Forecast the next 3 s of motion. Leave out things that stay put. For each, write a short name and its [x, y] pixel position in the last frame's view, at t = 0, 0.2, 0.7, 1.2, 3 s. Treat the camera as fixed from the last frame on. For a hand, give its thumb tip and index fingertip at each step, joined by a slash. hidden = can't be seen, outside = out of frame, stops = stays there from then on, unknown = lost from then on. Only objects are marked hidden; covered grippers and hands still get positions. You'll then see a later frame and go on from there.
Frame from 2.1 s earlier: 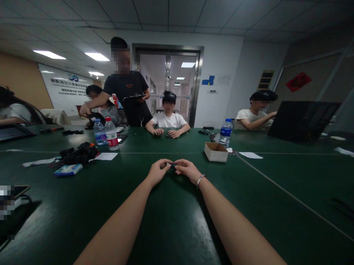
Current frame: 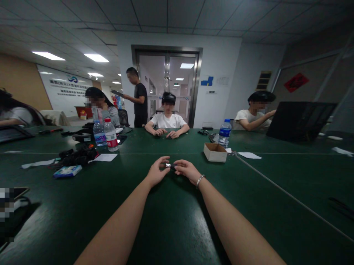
right hand: [174, 168]/[174, 164] [174, 168]/[174, 164] [174, 169]/[174, 165] [168, 175]/[170, 168] unknown

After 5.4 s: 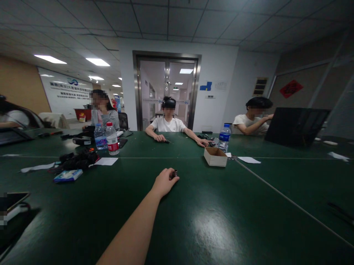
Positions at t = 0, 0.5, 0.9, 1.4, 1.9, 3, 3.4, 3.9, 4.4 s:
small black USB stick: [175, 172] [175, 173] [174, 173] [167, 166] [173, 169] stops
left hand: [178, 178]/[176, 175] [179, 178]/[176, 175] [179, 177]/[176, 176] [172, 169]/[172, 166] [174, 170]/[172, 165] [173, 170]/[171, 172] [174, 171]/[171, 170] stops

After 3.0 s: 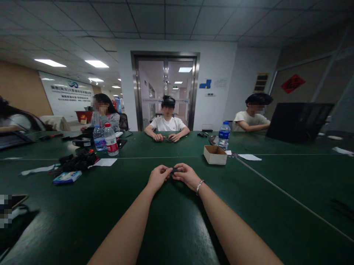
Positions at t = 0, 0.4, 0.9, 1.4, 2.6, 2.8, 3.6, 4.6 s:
right hand: [173, 174]/[176, 167] [174, 167]/[175, 166] [174, 166]/[176, 169] [175, 164]/[177, 171] [176, 163]/[176, 171] [176, 163]/[177, 171] [175, 164]/[176, 170] [174, 166]/[176, 171]

